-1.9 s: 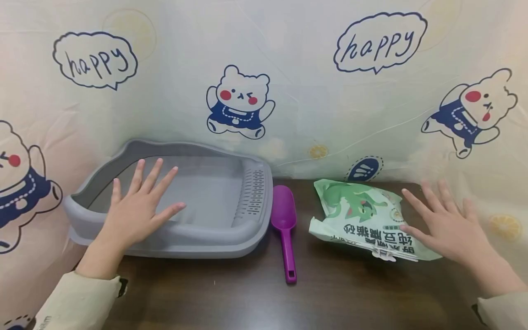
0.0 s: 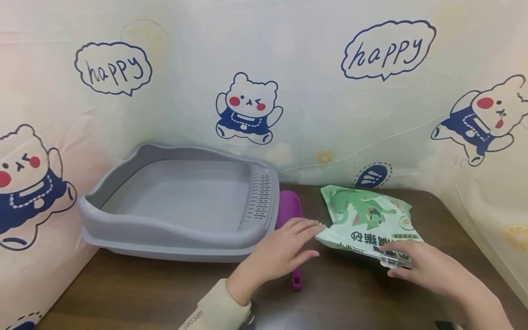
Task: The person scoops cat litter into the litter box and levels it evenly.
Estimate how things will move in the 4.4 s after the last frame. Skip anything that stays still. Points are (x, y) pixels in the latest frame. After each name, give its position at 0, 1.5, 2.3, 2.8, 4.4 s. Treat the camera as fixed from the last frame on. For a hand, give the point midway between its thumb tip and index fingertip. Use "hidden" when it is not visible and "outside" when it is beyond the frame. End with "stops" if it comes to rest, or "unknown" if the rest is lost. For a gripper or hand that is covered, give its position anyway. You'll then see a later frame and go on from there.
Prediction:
piano-key patterned bag clip: (384, 258) (385, 247) (387, 247) (390, 250) (433, 263)
left hand: (314, 240) (326, 242) (321, 241) stops
right hand: (377, 265) (382, 255) (383, 255) (387, 256) (427, 270)

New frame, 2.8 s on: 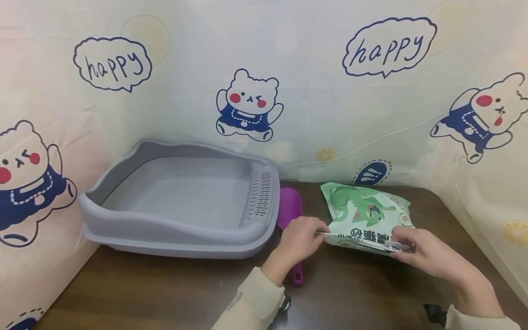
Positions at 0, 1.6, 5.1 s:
piano-key patterned bag clip: (389, 247) (432, 259) hidden
right hand: (386, 252) (426, 265) unknown

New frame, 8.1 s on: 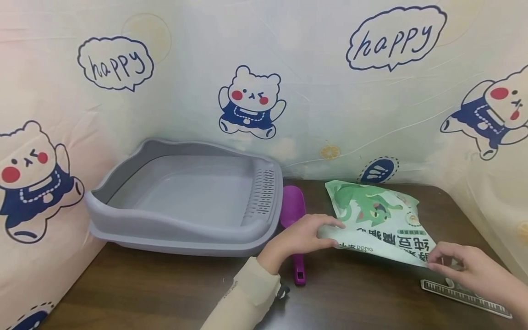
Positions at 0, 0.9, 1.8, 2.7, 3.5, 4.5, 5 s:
left hand: (334, 237) (335, 251) (338, 252) (338, 253) (347, 255) (335, 245) (328, 225)
right hand: (424, 268) (422, 277) (413, 272) (417, 269) (426, 251) stops

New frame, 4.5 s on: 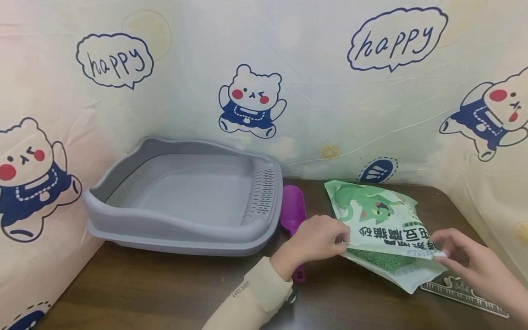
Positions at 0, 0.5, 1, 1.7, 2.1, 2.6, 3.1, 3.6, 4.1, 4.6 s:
green cat litter bag: (381, 231) (380, 231) (381, 230) (380, 231) (380, 232) (380, 232) (378, 231) (376, 231) (368, 228) (368, 228)
left hand: (335, 245) (329, 224) (329, 216) (327, 224) (331, 229) (342, 242) (329, 241) (329, 231) (323, 225) (307, 220)
right hand: (428, 252) (427, 251) (432, 247) (416, 254) (433, 249) (428, 256) (411, 257) (399, 257) (385, 251) (385, 251)

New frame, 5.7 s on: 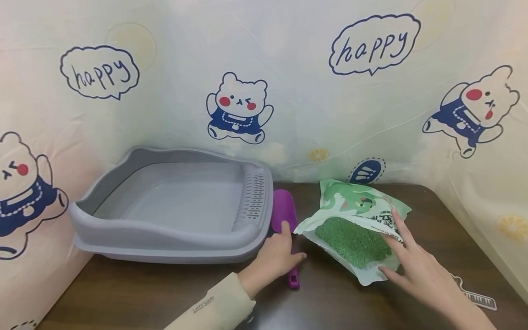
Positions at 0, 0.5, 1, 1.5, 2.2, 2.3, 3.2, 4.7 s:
purple plastic scoop: (285, 224) (290, 226) (280, 218) (280, 215) (299, 244) (300, 245) (316, 246) (331, 234)
left hand: (288, 245) (283, 243) (268, 233) (260, 239) (271, 264) (272, 265) (294, 259) (313, 250)
right hand: (374, 251) (374, 252) (367, 246) (367, 246) (364, 241) stops

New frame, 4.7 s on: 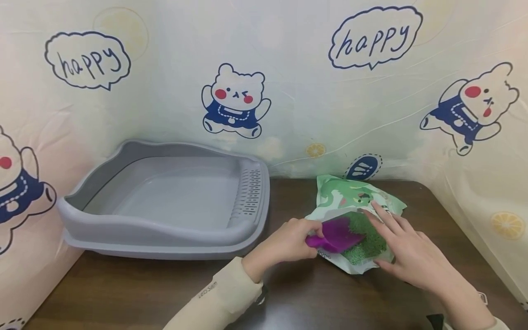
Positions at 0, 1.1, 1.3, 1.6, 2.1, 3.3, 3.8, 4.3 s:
purple plastic scoop: (334, 236) (334, 233) (334, 234) (333, 237) (332, 241) (317, 252) (297, 245) (272, 238)
left hand: (310, 248) (310, 247) (308, 250) (304, 254) (301, 258) (278, 267) (259, 261) (236, 255)

